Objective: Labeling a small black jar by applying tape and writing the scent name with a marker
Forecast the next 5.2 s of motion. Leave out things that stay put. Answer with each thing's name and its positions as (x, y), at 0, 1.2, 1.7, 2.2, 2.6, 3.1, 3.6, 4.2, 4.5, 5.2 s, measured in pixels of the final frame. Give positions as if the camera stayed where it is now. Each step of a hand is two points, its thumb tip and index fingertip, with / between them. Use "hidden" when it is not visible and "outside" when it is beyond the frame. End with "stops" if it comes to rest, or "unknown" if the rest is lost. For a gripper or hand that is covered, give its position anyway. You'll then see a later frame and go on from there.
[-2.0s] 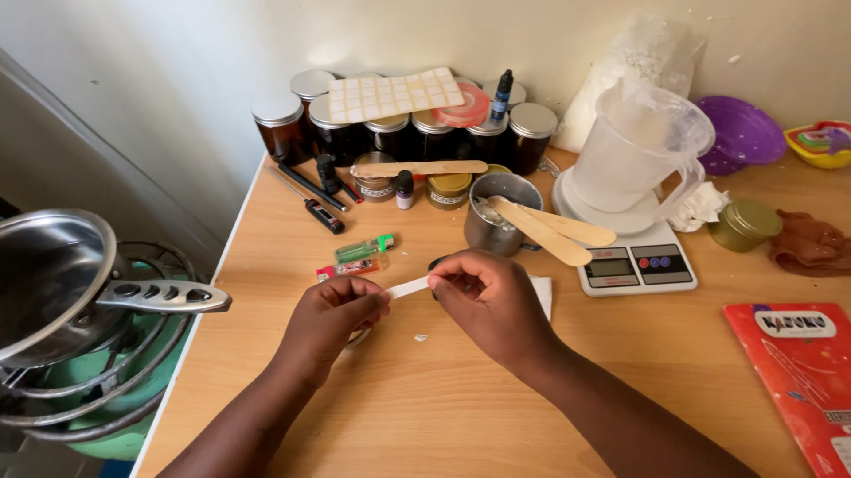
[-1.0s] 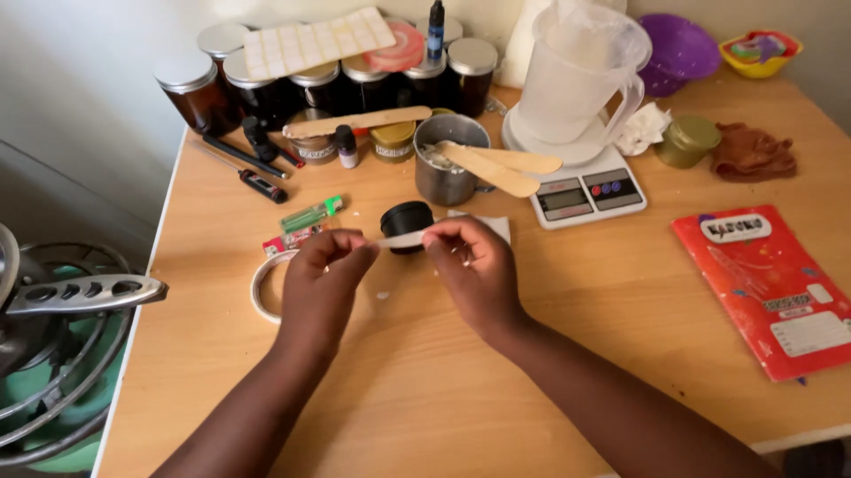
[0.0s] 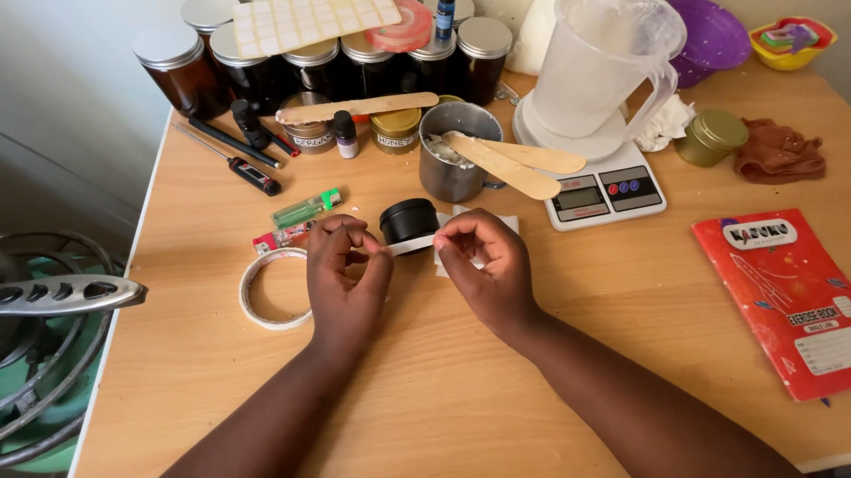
white tape strip: (411, 244) (412, 220) (424, 237) (423, 239) (424, 243) (421, 243) stops
small black jar: (410, 224) (413, 227) (412, 229) (412, 231) (421, 243) (416, 233) stops
left hand: (384, 251)/(375, 255) (387, 223)/(374, 232) (394, 245)/(390, 248) (393, 242)/(389, 245) (396, 247)/(390, 250) (393, 245)/(390, 245) stops
right hand: (436, 240)/(439, 235) (439, 212)/(437, 209) (453, 228)/(449, 226) (455, 229)/(450, 228) (461, 234)/(455, 239) (457, 233)/(450, 237) stops

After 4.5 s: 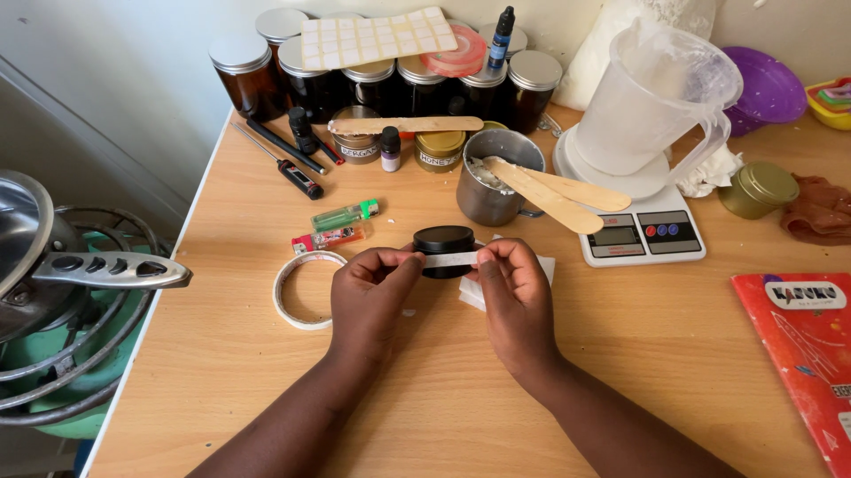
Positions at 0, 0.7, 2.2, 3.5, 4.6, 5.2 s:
left hand: (422, 258)/(418, 259) (423, 260)/(419, 261) (423, 259)/(415, 261) (454, 268)/(411, 233) (430, 258)/(419, 239) (453, 278)/(430, 232)
right hand: (486, 254)/(481, 256) (487, 254)/(482, 256) (484, 255)/(478, 256) (468, 262)/(470, 253) (483, 236)/(464, 217) (475, 241)/(468, 217)

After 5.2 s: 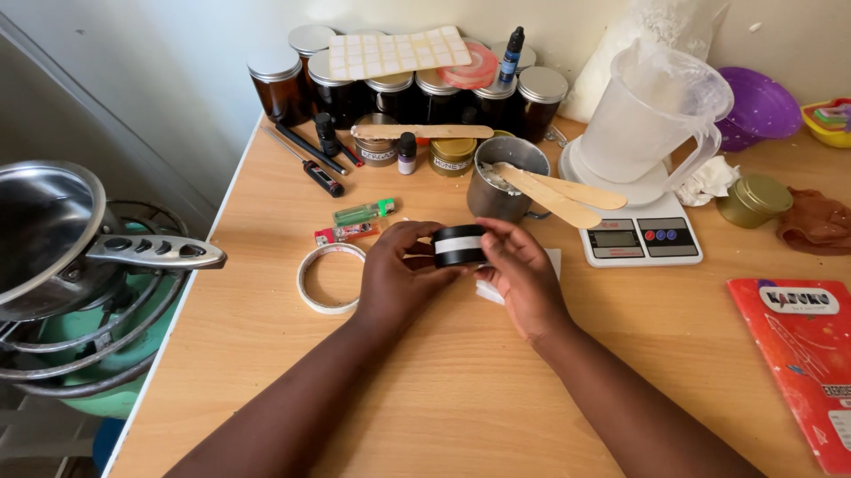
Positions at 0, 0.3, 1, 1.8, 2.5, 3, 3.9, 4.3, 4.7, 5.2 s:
white tape strip: (457, 243) (480, 272) (453, 246) (460, 252) (453, 258) stops
small black jar: (459, 247) (473, 260) (454, 254) (461, 258) (442, 274) stops
black marker pen: (311, 149) (311, 149) (311, 149) (311, 149) (311, 149) (296, 140) (470, 255) (432, 248) (421, 245) (387, 236)
black marker cap with clip: (290, 135) (290, 135) (290, 135) (290, 135) (290, 135) (289, 134) (496, 275) (446, 283) (434, 283) (478, 304)
left hand: (465, 270)/(444, 227) (467, 279)/(475, 245) (461, 272)/(442, 224) (469, 278)/(447, 229) (424, 223)/(408, 205) (339, 175)/(340, 166) (450, 254)/(446, 217) (436, 252)/(453, 261) (423, 252)/(441, 263) (374, 214)/(414, 214)
right hand: (485, 237)/(479, 216) (449, 275)/(467, 230) (481, 245)/(468, 226) (483, 239)/(469, 227) (493, 251)/(484, 234) (491, 248)/(476, 241) (488, 274)/(484, 242) (447, 285)/(442, 290) (441, 293)/(419, 272) (464, 304)/(459, 284)

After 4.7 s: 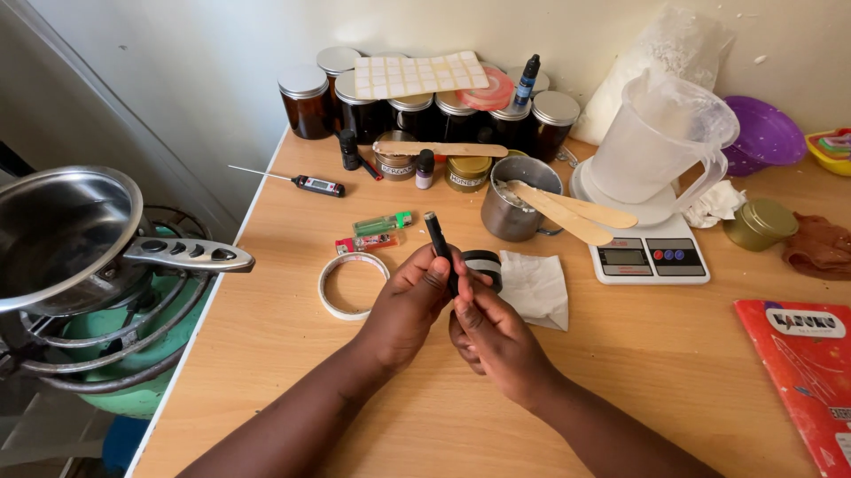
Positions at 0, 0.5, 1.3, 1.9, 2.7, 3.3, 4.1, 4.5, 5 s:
black marker pen: (443, 255) (410, 245) (470, 279) (475, 338) (435, 270) (446, 266) (452, 276) (454, 290) (448, 250)
black marker cap with clip: (455, 291) (497, 312) hidden hidden hidden (531, 254) (526, 262) (484, 289) (457, 215)
white paper tissue: (535, 288) (535, 288) (512, 262) (506, 290) (524, 248) (504, 332) stops
left hand: (445, 261)/(461, 272) (398, 224)/(434, 225) (478, 287)/(488, 280) (492, 326)/(495, 329) (444, 279)/(449, 271) (441, 286)/(446, 276) (446, 290)/(458, 279) (452, 297)/(468, 284) (460, 270)/(466, 258)
right hand: (459, 301)/(437, 280) (481, 313)/(476, 293) (541, 251)/(523, 244) (523, 263)/(489, 276) (530, 254)/(537, 244) (545, 286)/(528, 241) (531, 265)/(513, 250) (486, 291)/(472, 277) (511, 283)/(494, 262)

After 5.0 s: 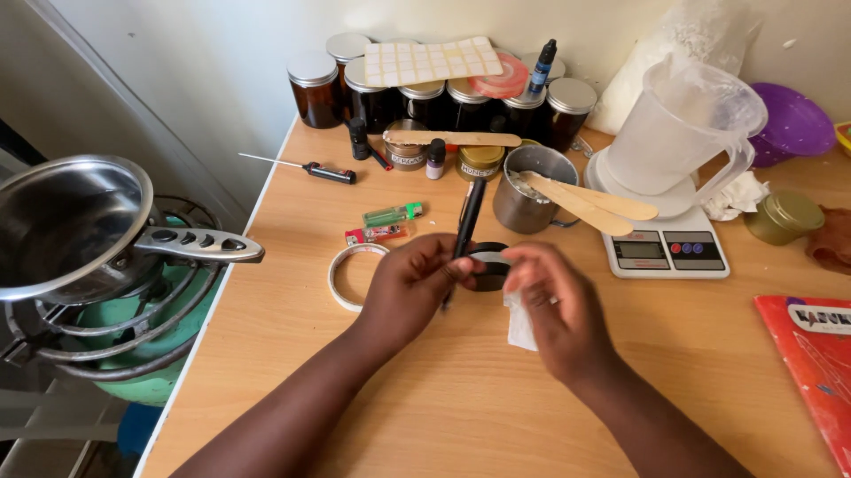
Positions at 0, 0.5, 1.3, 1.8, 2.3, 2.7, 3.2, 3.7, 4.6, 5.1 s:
small black jar: (488, 266) (488, 266) (488, 266) (488, 266) (486, 272) (466, 264) (465, 255) (466, 244) stops
black marker pen: (461, 242) (482, 261) (459, 235) (465, 250) (582, 260) (594, 271) (572, 266) (575, 276) (565, 281) (565, 281)
black marker cap with clip: (472, 206) (497, 247) (469, 201) (447, 221) (637, 256) (651, 308) (622, 271) (618, 281) (607, 286) (607, 287)
white paper tissue: (523, 320) (523, 320) (521, 312) (542, 362) stops
left hand: (472, 263)/(478, 250) (491, 280)/(498, 253) (469, 256)/(468, 236) (485, 280)/(479, 252) (480, 299)/(477, 245) (469, 284)/(469, 240) (473, 285)/(476, 242) stops
right hand: (525, 276)/(507, 254) (494, 289)/(490, 277) (538, 319)/(533, 313) (480, 307)/(489, 311) (513, 267)/(515, 258) (523, 237)/(523, 216) (505, 258)/(499, 257) (494, 268)/(495, 266) (486, 271)/(491, 267) (487, 271)/(491, 267)

